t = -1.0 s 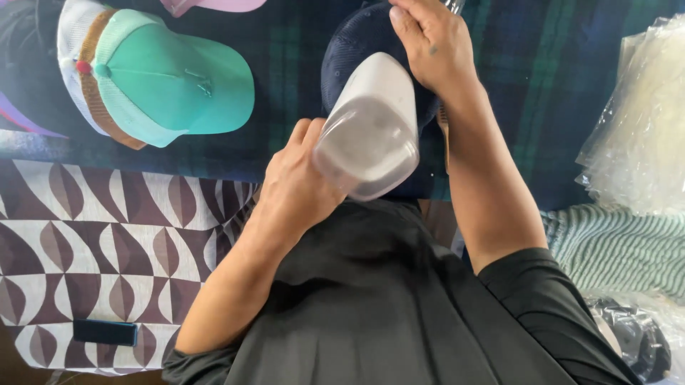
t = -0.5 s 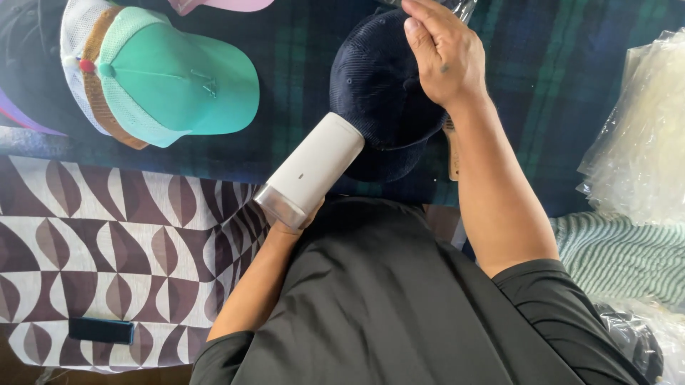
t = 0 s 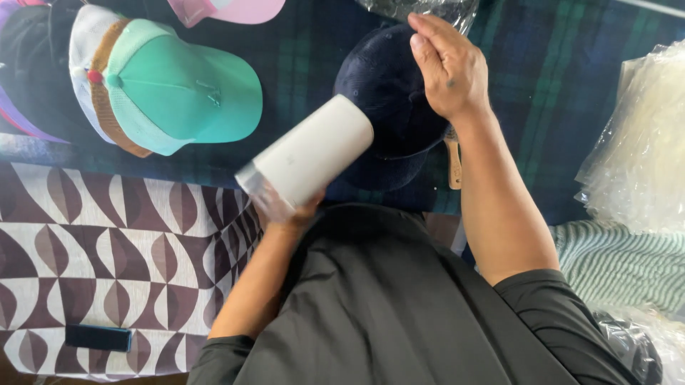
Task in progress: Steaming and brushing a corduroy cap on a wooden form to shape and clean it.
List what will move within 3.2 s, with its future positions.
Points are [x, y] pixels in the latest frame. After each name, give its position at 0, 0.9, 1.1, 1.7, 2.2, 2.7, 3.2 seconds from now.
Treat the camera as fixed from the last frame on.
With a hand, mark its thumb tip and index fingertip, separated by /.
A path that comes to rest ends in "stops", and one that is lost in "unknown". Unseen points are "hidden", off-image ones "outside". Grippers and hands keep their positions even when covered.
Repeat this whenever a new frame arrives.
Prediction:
white handheld garment steamer: [306, 158] [313, 33] [275, 64] [393, 76] outside [291, 35] [282, 83]
left hand: [311, 165]/[315, 174] [320, 86]/[304, 66] [283, 100]/[274, 94] [351, 116]/[343, 85] [390, 39]/[360, 9] [288, 63]/[282, 75] [288, 112]/[285, 116]
right hand: [416, 40]/[411, 19] [434, 41]/[426, 33] [433, 42]/[429, 31] [454, 63]/[457, 33] [457, 66]/[447, 60] [457, 56]/[458, 24] [458, 57]/[458, 25]

